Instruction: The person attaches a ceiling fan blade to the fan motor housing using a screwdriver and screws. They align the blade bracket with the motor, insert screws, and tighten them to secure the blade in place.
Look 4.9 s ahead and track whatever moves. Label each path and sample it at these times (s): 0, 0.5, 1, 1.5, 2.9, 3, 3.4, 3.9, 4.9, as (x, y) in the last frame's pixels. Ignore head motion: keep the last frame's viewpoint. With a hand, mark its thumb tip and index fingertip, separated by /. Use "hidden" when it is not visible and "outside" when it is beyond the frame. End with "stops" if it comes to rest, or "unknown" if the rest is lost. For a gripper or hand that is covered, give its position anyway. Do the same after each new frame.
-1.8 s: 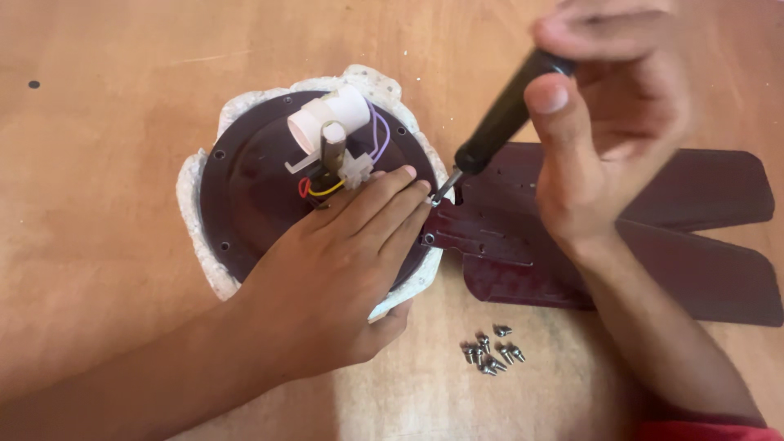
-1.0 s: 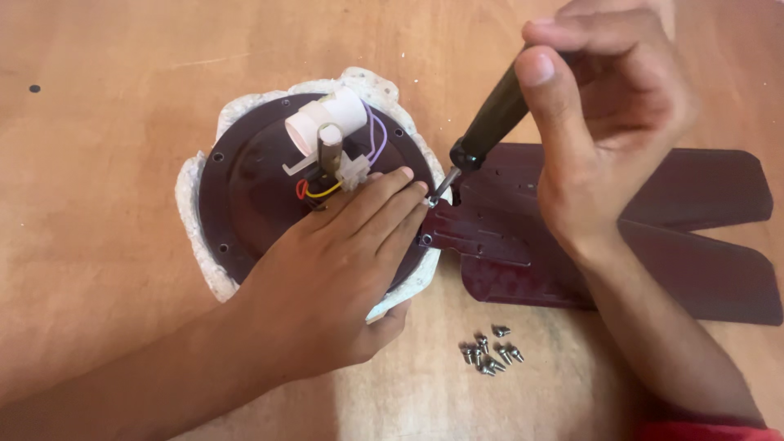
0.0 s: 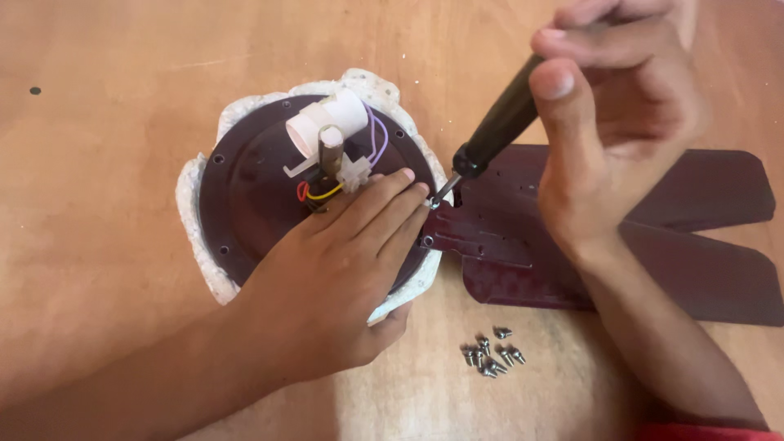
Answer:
right hand: (544, 57)/(549, 56) (539, 64)/(547, 52) (542, 58)/(543, 48) (539, 56)/(544, 36) (544, 58)/(554, 54) (538, 57)/(543, 55) (539, 60)/(560, 39) (542, 69)/(551, 54) (550, 53)/(565, 52)

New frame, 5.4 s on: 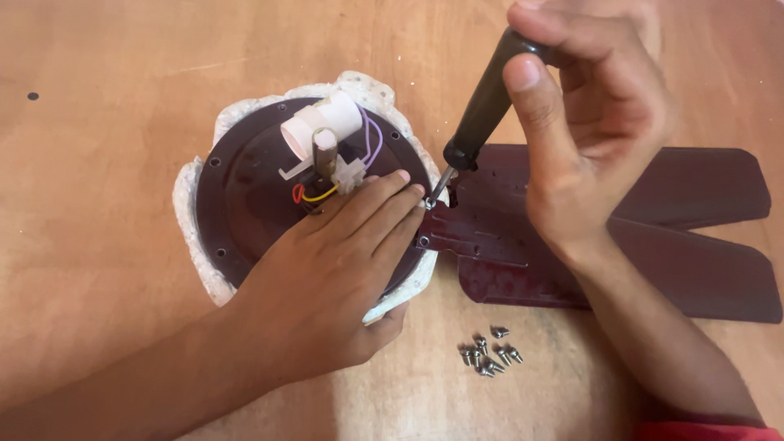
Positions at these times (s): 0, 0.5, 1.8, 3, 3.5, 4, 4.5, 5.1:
black-handled screwdriver: (481, 118) (485, 125) (487, 125) (493, 133) (489, 130) stops
right hand: (519, 60)/(531, 33) (522, 70)/(536, 54) (526, 61)/(542, 50) (538, 66)/(553, 64) (531, 73)/(545, 67) (531, 64)/(547, 53) (534, 76)/(548, 71) (520, 79)/(551, 46)

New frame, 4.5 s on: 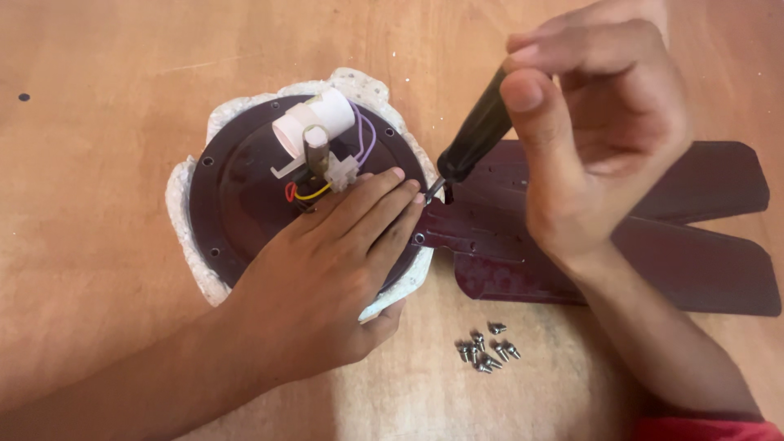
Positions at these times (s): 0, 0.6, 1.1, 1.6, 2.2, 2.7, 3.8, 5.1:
black-handled screwdriver: (480, 130) (478, 124) (477, 132) (474, 136) (486, 109) (469, 130) (472, 138) (476, 134)
right hand: (524, 72)/(539, 66) (511, 75)/(541, 41) (514, 74)/(526, 67) (513, 84)/(527, 66) (533, 45)/(539, 38) (503, 98)/(514, 69) (493, 111)/(505, 76) (496, 85)/(522, 58)

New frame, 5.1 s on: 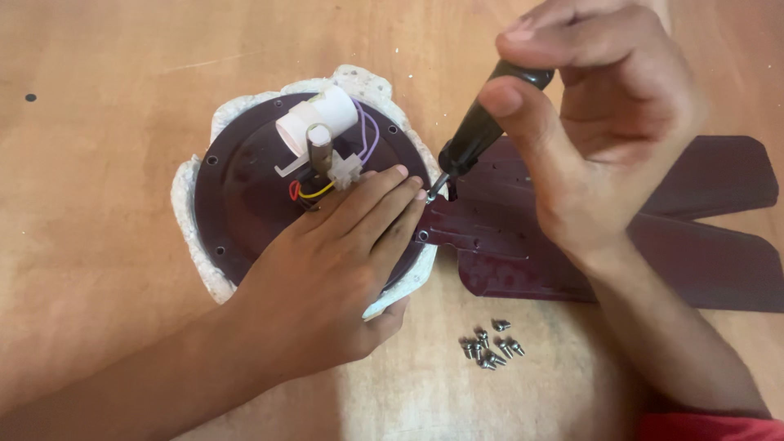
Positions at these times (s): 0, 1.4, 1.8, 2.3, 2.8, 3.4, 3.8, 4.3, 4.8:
black-handled screwdriver: (478, 130) (475, 113) (473, 108) (478, 107) (488, 108) (482, 110) (486, 109) (476, 99) (487, 106)
right hand: (498, 80)/(524, 51) (520, 69)/(511, 31) (519, 55)/(506, 36) (509, 48)/(522, 27) (514, 49)/(554, 25) (507, 53)/(521, 34) (514, 40)/(528, 32) (521, 49)/(514, 33) (537, 54)/(523, 35)

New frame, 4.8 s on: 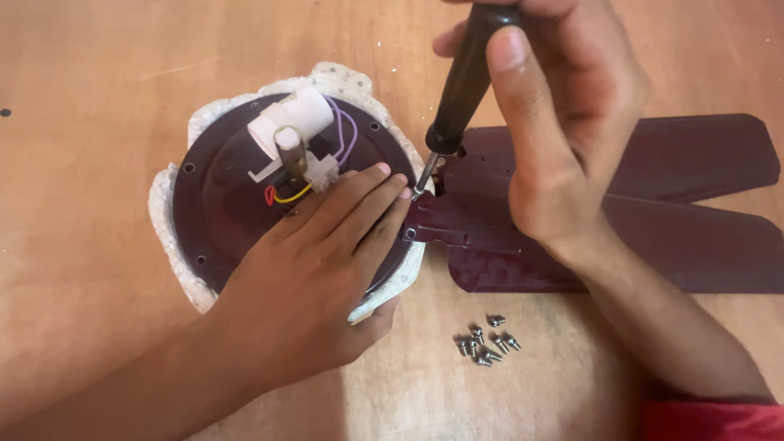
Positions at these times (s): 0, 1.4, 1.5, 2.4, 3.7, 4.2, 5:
black-handled screwdriver: (459, 99) (459, 111) (455, 109) (464, 115) (464, 96) (459, 106) (459, 100)
right hand: (507, 42)/(493, 21) (500, 41)/(496, 38) (499, 48)/(485, 34) (497, 40)/(497, 29) (522, 34)/(499, 30) (493, 45)/(496, 23) (504, 45)/(475, 28)

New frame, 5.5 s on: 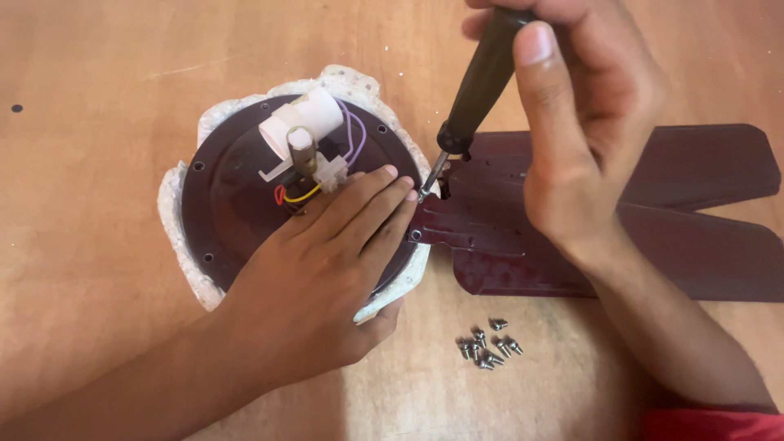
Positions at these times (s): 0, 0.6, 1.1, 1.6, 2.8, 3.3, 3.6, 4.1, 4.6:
black-handled screwdriver: (475, 98) (525, 67) (474, 179) (505, 286) (592, 213) (582, 192) (590, 185) (635, 223) (577, 247)
silver screw: (421, 195) (423, 198) (422, 189) (463, 301) (403, 306) stops
maroon fan blade: (636, 245) (636, 245) (636, 245) (636, 245) (624, 195) (618, 173) (623, 172) (617, 169) (617, 169)
right hand: (535, 32)/(505, 17) (551, 16)/(527, 4) (428, 204)/(428, 184) (470, 311)/(468, 307) (579, 267)/(513, 158) (563, 243)/(494, 142) (562, 243)/(508, 143) (565, 262)/(563, 163) (577, 269)/(553, 222)

